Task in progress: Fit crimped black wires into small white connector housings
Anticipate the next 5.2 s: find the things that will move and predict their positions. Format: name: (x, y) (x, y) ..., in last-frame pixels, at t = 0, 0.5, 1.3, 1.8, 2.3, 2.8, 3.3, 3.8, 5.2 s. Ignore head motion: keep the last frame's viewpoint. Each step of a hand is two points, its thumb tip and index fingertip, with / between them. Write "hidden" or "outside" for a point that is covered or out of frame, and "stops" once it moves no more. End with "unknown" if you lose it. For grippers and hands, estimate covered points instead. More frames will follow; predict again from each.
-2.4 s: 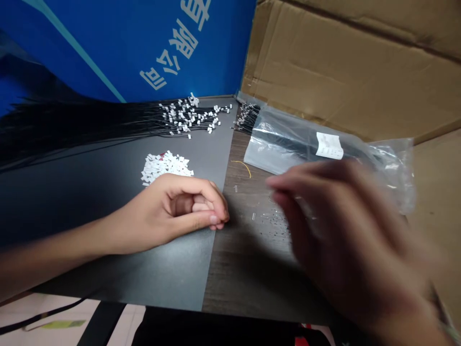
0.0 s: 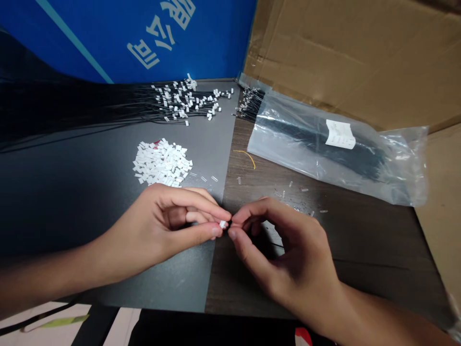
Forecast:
crimped black wire: (278, 245) (279, 250) (280, 251) (280, 251) (281, 251) (280, 252) (279, 251) (277, 250) (183, 197)
left hand: (227, 229)/(232, 227) (229, 230)/(237, 222) (226, 228)/(240, 221) (229, 230)/(237, 226) (231, 231)/(236, 231) (230, 230)/(238, 230) (226, 231)/(239, 238) (225, 232)/(237, 233) (129, 78)/(114, 69)
right hand: (233, 228)/(230, 232) (234, 230)/(230, 234) (234, 230)/(230, 234) (233, 230)/(229, 234) (234, 231)/(231, 237) (231, 235)/(229, 240) (233, 239)/(233, 242) (231, 235)/(234, 236) (224, 234)/(217, 238)

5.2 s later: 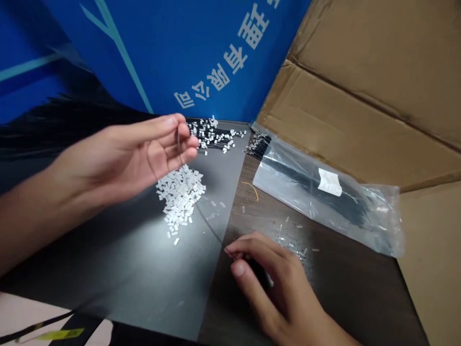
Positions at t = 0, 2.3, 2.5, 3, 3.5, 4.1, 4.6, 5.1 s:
small white connector housing: hidden (187, 247) (223, 244) (227, 235) (228, 244) stops
crimped black wire: hidden hidden (276, 243) (276, 261) (274, 264) (275, 269) (232, 249) (232, 249)
left hand: (182, 124)/(180, 123) (185, 239)/(188, 259) (221, 242)/(218, 253) (227, 239)/(243, 238) (229, 253)/(241, 245) (237, 254)/(236, 244) (230, 253)/(241, 241) (235, 255)/(242, 243)
right hand: (232, 258)/(225, 261) (274, 203)/(269, 207) (251, 219)/(242, 223) (239, 238)/(239, 239) (234, 244)/(237, 250) (231, 249)/(237, 257) (213, 264)/(228, 268) (213, 261)/(230, 266)

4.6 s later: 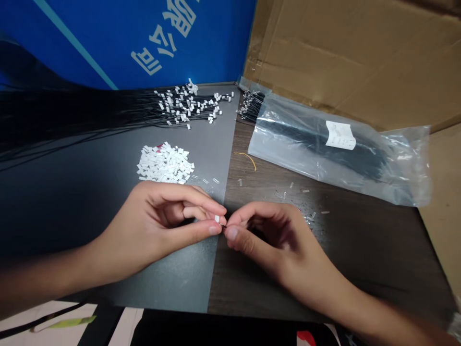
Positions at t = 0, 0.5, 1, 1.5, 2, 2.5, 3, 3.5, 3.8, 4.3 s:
small white connector housing: (217, 219) (217, 218) (221, 222) (221, 224) (221, 224) (222, 227) (221, 234) (220, 231) (220, 226) (174, 139)
crimped black wire: (224, 227) (223, 226) (226, 227) hidden hidden hidden hidden hidden hidden (220, 195)
left hand: (224, 230)/(230, 217) (229, 232)/(232, 218) (228, 228)/(234, 218) (225, 226)/(233, 225) (224, 227)/(238, 226) (224, 231)/(238, 232) (223, 231)/(230, 240) (223, 230)/(233, 240) (224, 227)/(235, 228) (198, 152)/(191, 150)
right hand: (201, 246)/(221, 247) (201, 243)/(224, 244) (221, 229)/(227, 243) (224, 230)/(229, 243) (224, 229)/(226, 244) (227, 233)/(229, 246) (229, 238)/(226, 249) (223, 232)/(224, 247) (221, 229)/(219, 242) (223, 235)/(222, 248)

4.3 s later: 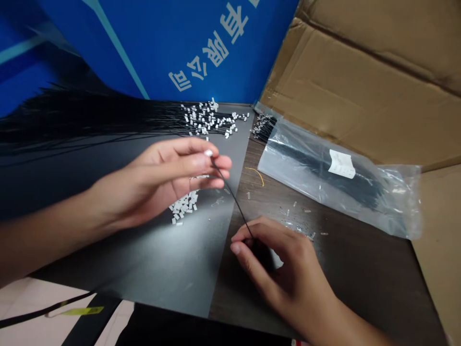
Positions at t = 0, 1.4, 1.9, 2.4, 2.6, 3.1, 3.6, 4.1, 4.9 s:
crimped black wire: hidden hidden hidden hidden hidden (338, 285) (352, 282) (351, 283) (348, 286)
left hand: (226, 166)/(219, 164) (194, 187)/(203, 197) (197, 200)/(194, 218) (239, 211)/(240, 216) (236, 218)/(238, 214) (236, 240)/(231, 233) (236, 245)/(229, 245) (240, 244)/(229, 246) (240, 242)/(238, 231)
right hand: (234, 242)/(232, 254) (255, 126)/(248, 128) unknown

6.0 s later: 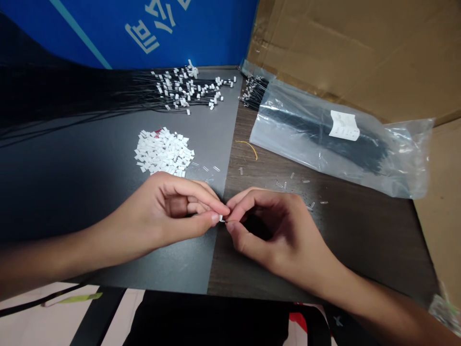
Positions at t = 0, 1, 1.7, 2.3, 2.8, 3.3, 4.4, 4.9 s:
small white connector housing: (220, 218) (223, 220) (223, 218) (223, 216) (157, 123) (94, 33) hidden hidden
crimped black wire: (226, 222) hidden hidden hidden (197, 152) (65, 144) hidden hidden
left hand: (226, 219)/(230, 217) (221, 216)/(244, 227) (225, 217)/(241, 222) (225, 217)/(238, 222) (150, 50)/(130, 58) (103, 32)/(100, 39) (183, 180)/(186, 196) (175, 176)/(175, 191)
right hand: (226, 228)/(228, 236) (222, 234)/(229, 233) (217, 235)/(230, 234) (206, 232)/(223, 230) (233, 201)/(224, 211) (243, 98)/(237, 97) unknown

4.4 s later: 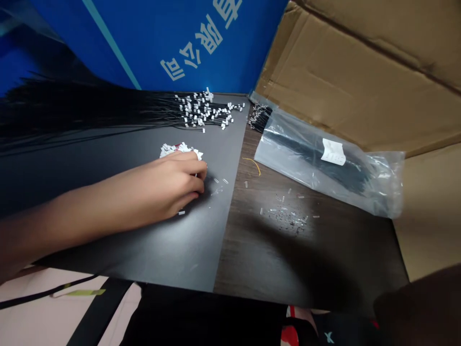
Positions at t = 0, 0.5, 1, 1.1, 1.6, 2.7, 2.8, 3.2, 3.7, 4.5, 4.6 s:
small white connector housing: hidden hidden hidden hidden (229, 227) (235, 239) (235, 235) (236, 222) (237, 228) stops
crimped black wire: hidden hidden (348, 265) (347, 264) (340, 261) (355, 269) (355, 268) (338, 257) (337, 256) (334, 252) (333, 250)

